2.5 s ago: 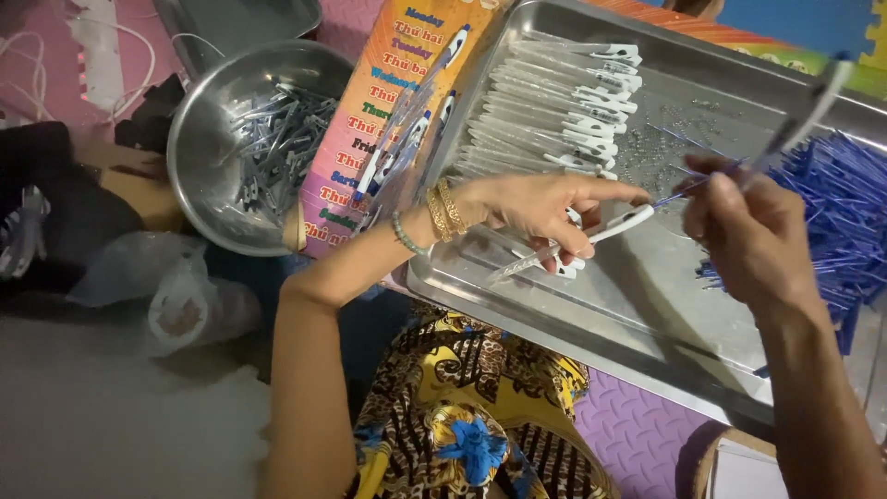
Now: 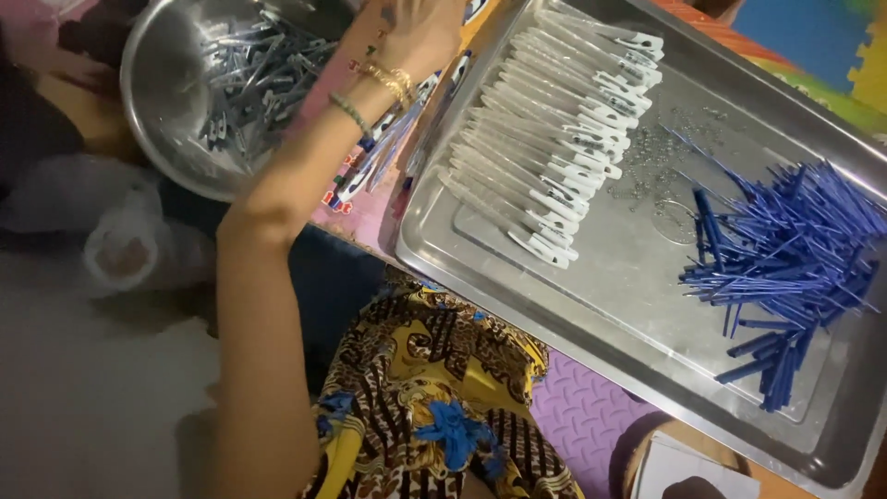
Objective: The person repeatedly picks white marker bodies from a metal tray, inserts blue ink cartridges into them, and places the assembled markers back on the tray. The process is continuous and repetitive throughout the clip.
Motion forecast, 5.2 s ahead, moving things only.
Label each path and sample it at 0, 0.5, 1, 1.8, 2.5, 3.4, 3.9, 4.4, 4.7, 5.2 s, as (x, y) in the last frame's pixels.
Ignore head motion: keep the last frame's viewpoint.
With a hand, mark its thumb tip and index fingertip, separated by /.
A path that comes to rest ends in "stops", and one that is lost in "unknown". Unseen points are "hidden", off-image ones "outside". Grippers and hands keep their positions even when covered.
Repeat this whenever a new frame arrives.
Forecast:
pen with white clip and blue button: hidden hidden hidden (792, 217) (652, 292) (768, 221) (846, 173) outside (867, 180) (875, 244)
clear pen barrel with white clip: hidden hidden hidden (617, 167) (609, 173) (565, 212) (588, 212) hidden hidden hidden
thin blue ink refill: hidden hidden hidden hidden hidden (698, 177) (719, 198) (752, 182) (745, 181) hidden

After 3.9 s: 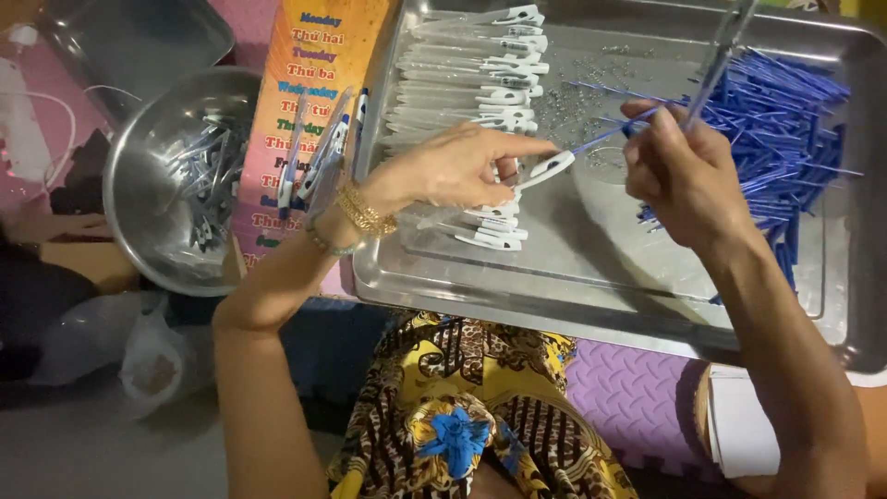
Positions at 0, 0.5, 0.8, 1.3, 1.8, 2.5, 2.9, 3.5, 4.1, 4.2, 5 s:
pen with white clip and blue button: (721, 62) (784, 53) (752, 58) (811, 111) (629, 102) (640, 81) (786, 115) (794, 98) (807, 69) (793, 67) (627, 46)
clear pen barrel with white clip: hidden hidden hidden hidden hidden hidden hidden hidden (295, 161) (294, 159) (409, 98)
thin blue ink refill: (617, 132) (649, 102) (643, 104) hidden hidden hidden hidden hidden hidden hidden hidden
left hand: (507, 193)/(558, 144) (506, 91)/(495, 103) (479, 123)/(475, 132) (468, 185)/(470, 114) (451, 174)/(453, 127) (346, 124)/(333, 120) (330, 107)/(312, 80) (342, 121)/(336, 98) (314, 123)/(303, 105) (309, 124)/(309, 113) (390, 79)/(379, 47)
right hand: (666, 112)/(633, 117) (714, 79)/(697, 95) (695, 102)/(683, 104) (774, 149)/(810, 132) (661, 122)/(675, 129) (659, 102)/(663, 92) (789, 143)/(810, 134) outside (826, 47)/(753, 92) (802, 51)/(738, 96) (572, 117)/(556, 118)

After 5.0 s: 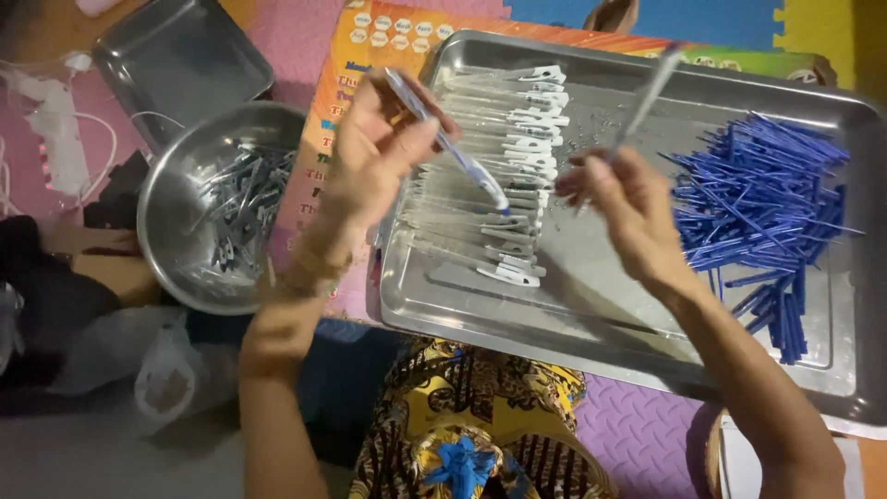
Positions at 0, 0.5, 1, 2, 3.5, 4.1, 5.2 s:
pen with white clip and blue button: (640, 108) (622, 131) (750, 118) (643, 184) hidden (661, 113) (673, 121)
clear pen barrel with white clip: (448, 143) (538, 231) (513, 184) (522, 207) (507, 259) (522, 235) (502, 154)
thin blue ink refill: hidden hidden hidden hidden (597, 173) (614, 176) (637, 166)
left hand: (433, 126)/(426, 100) (505, 209)/(537, 190) (522, 193)/(527, 173) (534, 220)/(535, 189) (518, 266)/(561, 200) (535, 244)/(581, 184) (507, 154)/(518, 152)
right hand: (590, 166)/(575, 165) (599, 172)/(599, 181) (774, 90)/(725, 128) (548, 188)/(563, 177) (787, 154)/(783, 166) (625, 157)/(608, 165) (644, 154)/(657, 153)

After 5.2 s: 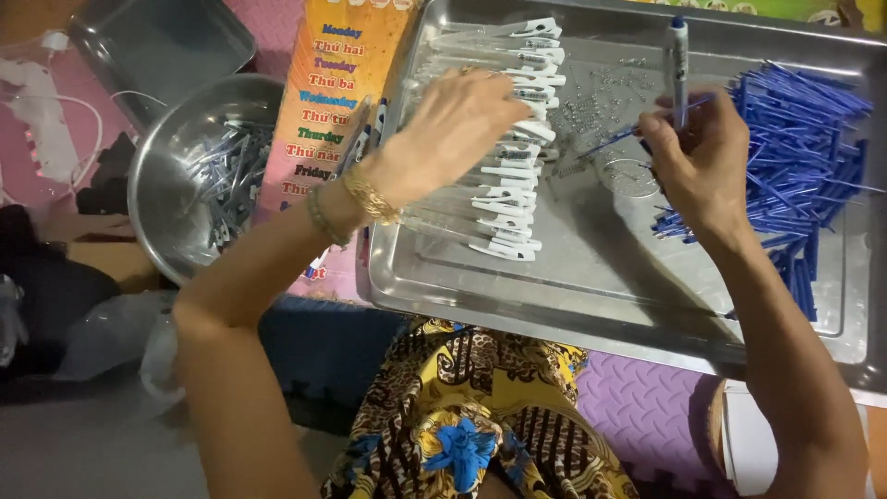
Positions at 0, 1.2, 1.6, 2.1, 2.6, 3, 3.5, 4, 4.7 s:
pen with white clip and blue button: (678, 76) (721, 96) (643, 87) (564, 113) (574, 54) (601, 50) (698, 84) (660, 136) (561, 264)
clear pen barrel with white clip: hidden (346, 156) (334, 146) (338, 94) (487, 161) (539, 186) (532, 177) (526, 176) (519, 177)
left hand: (497, 122)/(510, 119) (356, 152)/(339, 156) (354, 125)/(310, 138) (347, 88)/(347, 78) (481, 186)/(484, 179) (521, 190)/(533, 154) (537, 193)/(551, 155) (538, 190)/(545, 151) (533, 186)/(536, 158)
right hand: (646, 115)/(661, 114) (697, 141)/(705, 139) (626, 132)/(615, 146) (557, 154)/(546, 158) (555, 93)/(532, 81) (573, 102)/(556, 94) (666, 90)/(629, 113) (549, 153)/(563, 140) (537, 206)/(529, 195)

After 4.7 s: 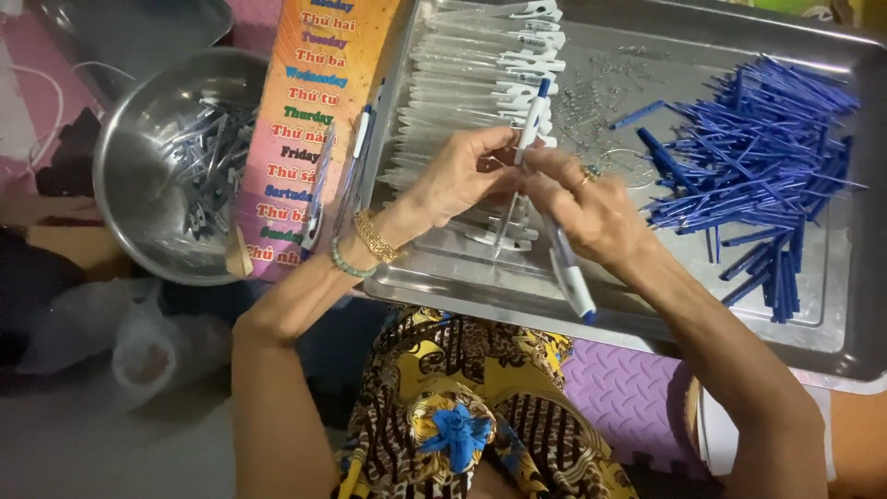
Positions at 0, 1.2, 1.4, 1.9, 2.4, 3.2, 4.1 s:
pen with white clip and blue button: (561, 256) hidden hidden (819, 109) hidden hidden (775, 85)
clear pen barrel with white clip: (521, 166) (510, 209) (498, 216) (518, 183) (514, 172) (561, 111) (575, 85)
thin blue ink refill: hidden hidden (605, 153) (651, 185) hidden hidden (609, 103)
left hand: (536, 176)/(539, 147) (517, 227)/(551, 168) (511, 228)/(546, 166) (533, 203)/(555, 175) (545, 178)/(540, 177) (571, 73)/(552, 104) (597, 121)/(583, 120)
right hand: (539, 197)/(531, 185) (602, 113)/(593, 132) (799, 61)/(756, 90) (769, 122)/(758, 141) (765, 129)/(725, 149) (805, 163)/(810, 183) (735, 126)/(743, 134)

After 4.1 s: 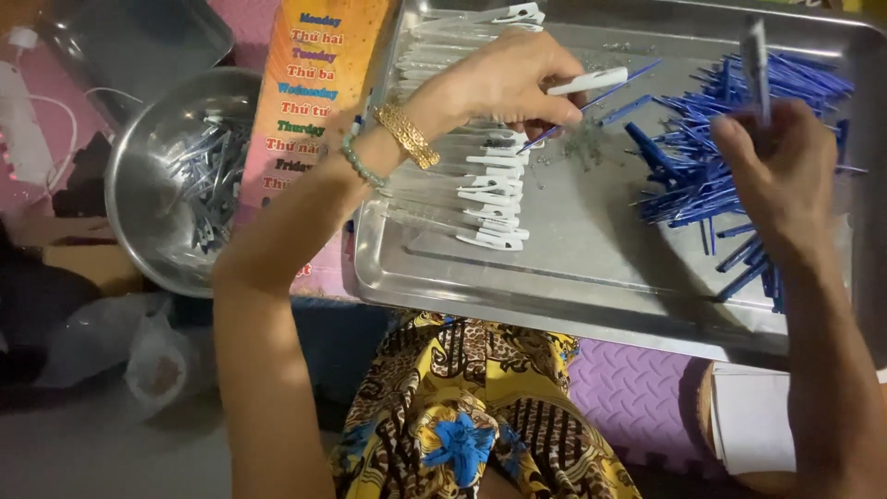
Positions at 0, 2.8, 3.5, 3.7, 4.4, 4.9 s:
pen with white clip and blue button: (757, 76) (802, 106) hidden hidden (712, 35) (670, 88)
clear pen barrel with white clip: hidden hidden (292, 174) (301, 131) (569, 161) (501, 127)
left hand: (579, 122)/(565, 122) (349, 187)/(337, 151) (305, 149)/(307, 118) (311, 104)/(314, 65) (510, 142)/(545, 123) (517, 149)/(535, 114)
right hand: (719, 120)/(729, 127) (792, 128)/(790, 142) unknown

